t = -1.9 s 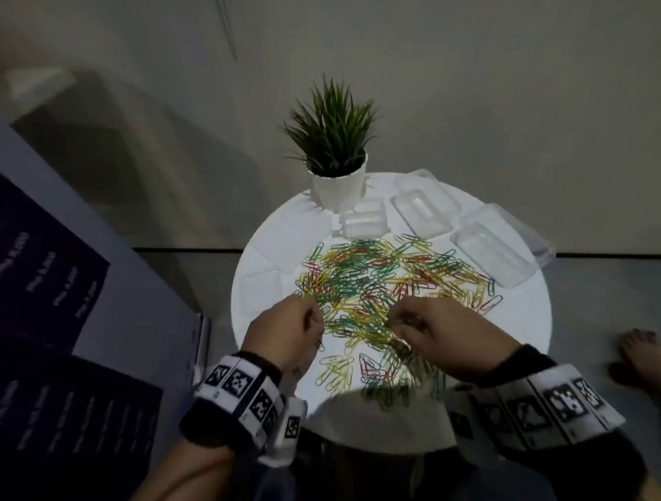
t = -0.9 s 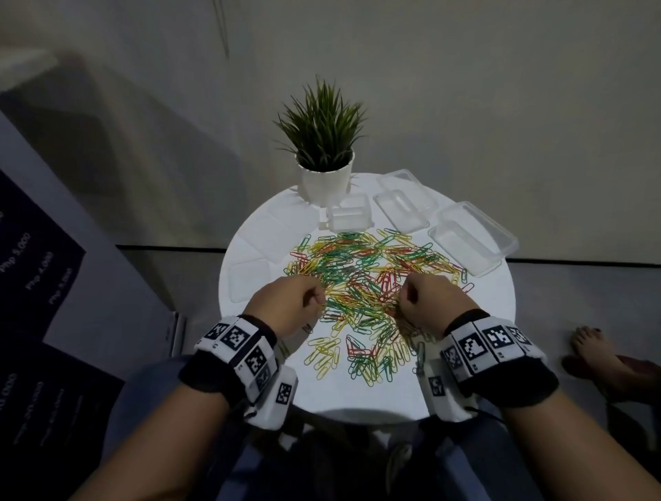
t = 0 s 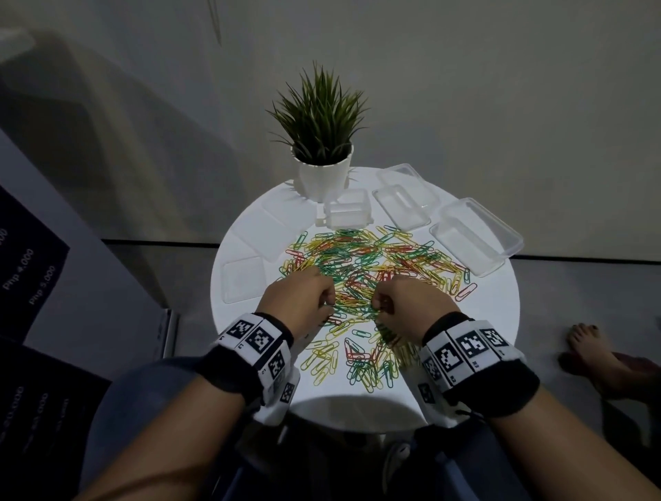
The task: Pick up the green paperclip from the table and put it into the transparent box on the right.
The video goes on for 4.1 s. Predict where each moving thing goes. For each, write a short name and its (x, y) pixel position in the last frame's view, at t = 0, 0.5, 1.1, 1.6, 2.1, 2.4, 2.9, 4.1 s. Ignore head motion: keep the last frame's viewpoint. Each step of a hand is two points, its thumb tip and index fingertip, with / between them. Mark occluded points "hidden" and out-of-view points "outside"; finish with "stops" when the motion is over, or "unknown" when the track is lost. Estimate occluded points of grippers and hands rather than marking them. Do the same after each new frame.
left hand: (334, 300)/(334, 299) (317, 280)/(326, 278) (320, 268)/(327, 268) (331, 298)/(347, 277) (318, 276)/(324, 275) (290, 281)/(304, 270) (317, 301)/(320, 303) (325, 299)/(319, 304)
right hand: (382, 309)/(375, 309) (378, 290)/(375, 300) (390, 286)/(390, 291) (378, 287)/(377, 295) (392, 280)/(377, 272) (365, 287)/(358, 300) (339, 302)/(344, 298) (343, 299)/(345, 301)

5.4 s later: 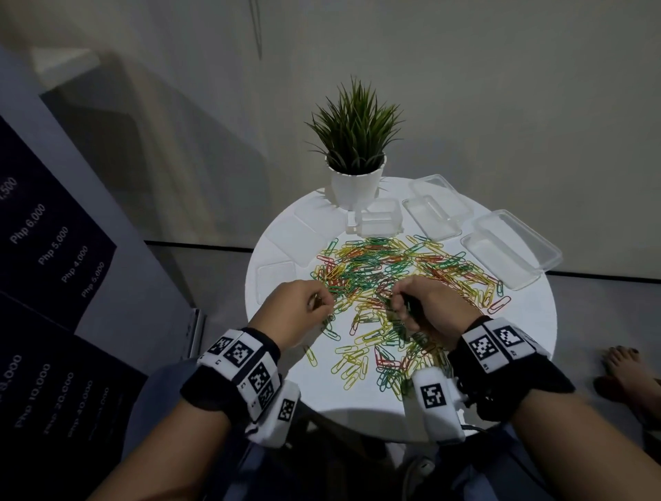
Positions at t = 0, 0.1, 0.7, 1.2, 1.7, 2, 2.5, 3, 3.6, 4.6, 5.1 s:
first bunch of green paperclips: (409, 305) (408, 305) (405, 305) (402, 306) (413, 306) (414, 302) (403, 324) (415, 308) hidden hidden (491, 258)
left hand: (330, 305)/(333, 307) (331, 321)/(331, 322) (341, 330)/(342, 327) (350, 326)/(343, 329) (365, 291)/(378, 302) (386, 302)/(385, 316) (386, 298)/(376, 309) (385, 307)/(372, 321) (389, 285)/(366, 305) (534, 244)/(528, 247) (419, 388)/(391, 361)
right hand: (401, 285)/(394, 292) (395, 289)/(382, 301) (380, 306)/(385, 306) (385, 275)/(399, 292) (398, 296)/(403, 304) (396, 298)/(401, 302) (385, 306)/(388, 309) (404, 290)/(403, 287) (511, 218)/(500, 218) (501, 267)/(534, 240) (445, 375)/(463, 363)

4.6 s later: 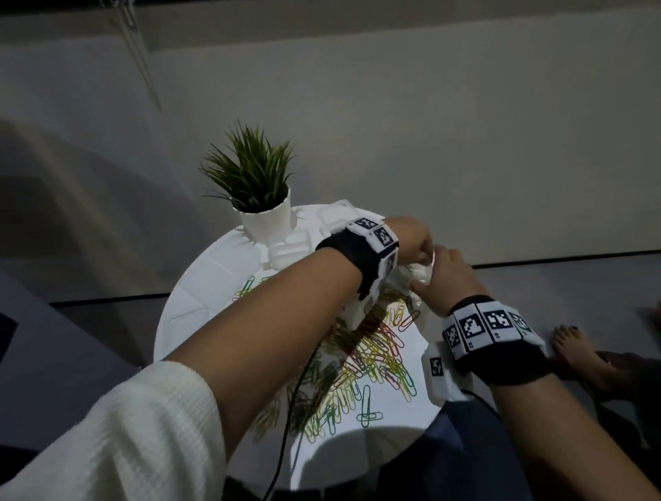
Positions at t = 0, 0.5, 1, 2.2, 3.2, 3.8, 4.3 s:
small bunch of green paperclips: hidden hidden hidden hidden (269, 373) (268, 386) (268, 396)
left hand: (427, 257)/(427, 259) (327, 427)/(299, 403) (288, 418)/(280, 398) (248, 358)/(260, 354) (283, 378)/(277, 378) (276, 352)/(264, 384) (279, 400)/(278, 396)
right hand: (405, 282)/(434, 250) (353, 407)/(369, 391) (355, 396)/(370, 384) (374, 362)/(373, 371) (364, 373)/(373, 371) (339, 355)/(324, 373) (334, 395)/(346, 406)

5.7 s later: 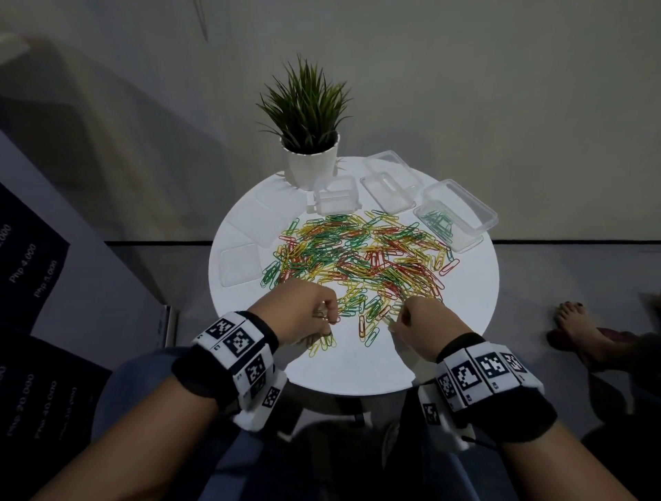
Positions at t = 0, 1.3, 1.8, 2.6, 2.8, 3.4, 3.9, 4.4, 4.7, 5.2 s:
second bunch of green paperclips: hidden (379, 311) (383, 306) (410, 300) (417, 299) hidden hidden hidden (408, 300) (409, 289)
small bunch of green paperclips: (321, 310) hidden hidden hidden hidden hidden hidden (310, 285) (317, 297) hidden
left hand: (333, 327)/(335, 316) (344, 306)/(337, 312) (344, 299)/(339, 307) (322, 309)/(317, 313) (363, 308)/(346, 311) (343, 306)/(346, 306) (348, 306)/(348, 305) (316, 262)/(315, 275) (328, 272)/(338, 281) (345, 301)/(338, 306)
right hand: (392, 318)/(403, 323) (357, 306)/(357, 320) (366, 298)/(364, 316) (399, 271)/(410, 292) (408, 283)/(412, 293) (373, 335)/(369, 325) (374, 329)/(378, 321) (373, 329)/(376, 321) (396, 283)/(397, 292) (380, 280)/(371, 289)

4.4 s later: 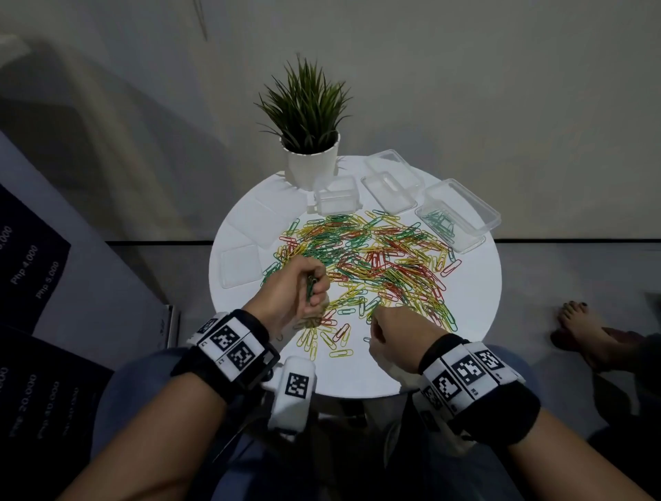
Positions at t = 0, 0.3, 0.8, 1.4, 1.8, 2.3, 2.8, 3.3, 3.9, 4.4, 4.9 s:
second bunch of green paperclips: hidden (408, 301) (409, 290) (410, 278) (412, 280) (414, 284) (416, 287) hidden hidden hidden (495, 224)
small bunch of green paperclips: (310, 286) (317, 298) hidden hidden hidden hidden hidden hidden hidden hidden hidden
left hand: (316, 263)/(315, 276) (328, 274)/(338, 283) (346, 302)/(339, 308) (344, 312)/(340, 310) (325, 264)/(324, 274) (354, 279)/(352, 296) (347, 296)/(344, 301) (351, 296)/(336, 293) (344, 291)/(337, 302) (447, 191)/(434, 197) (463, 213)/(462, 203)
right hand: (373, 331)/(376, 322) (396, 284)/(397, 294) (381, 281)/(372, 290) (392, 261)/(398, 271) (385, 288)/(372, 298) (389, 299)/(392, 308) (405, 258)/(406, 277) (373, 313)/(371, 309) (386, 285)/(387, 294) (455, 246)/(460, 261) (492, 225)/(494, 238)

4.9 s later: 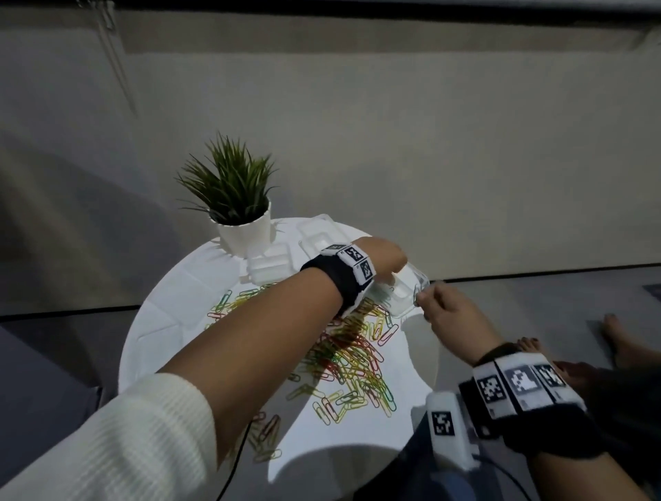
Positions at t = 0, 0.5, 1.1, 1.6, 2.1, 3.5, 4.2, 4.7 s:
second bunch of green paperclips: (419, 293) (395, 294) (368, 295) stops
green paperclip: hidden hidden hidden hidden (251, 379) (268, 367) (259, 365) (265, 366)
left hand: (395, 277)/(395, 265) (274, 325)/(287, 320) (279, 379)/(258, 377) (267, 385)/(264, 390) (241, 380)/(266, 371) (252, 361)/(257, 365) (253, 362)/(255, 368) (254, 360)/(251, 368)
right hand: (417, 293)/(420, 308) (383, 258)/(389, 259) (297, 375)/(306, 364) (303, 366)/(307, 357) (317, 363)/(316, 367) (280, 371)/(282, 380) (287, 369)/(291, 353) (271, 366)/(276, 383)

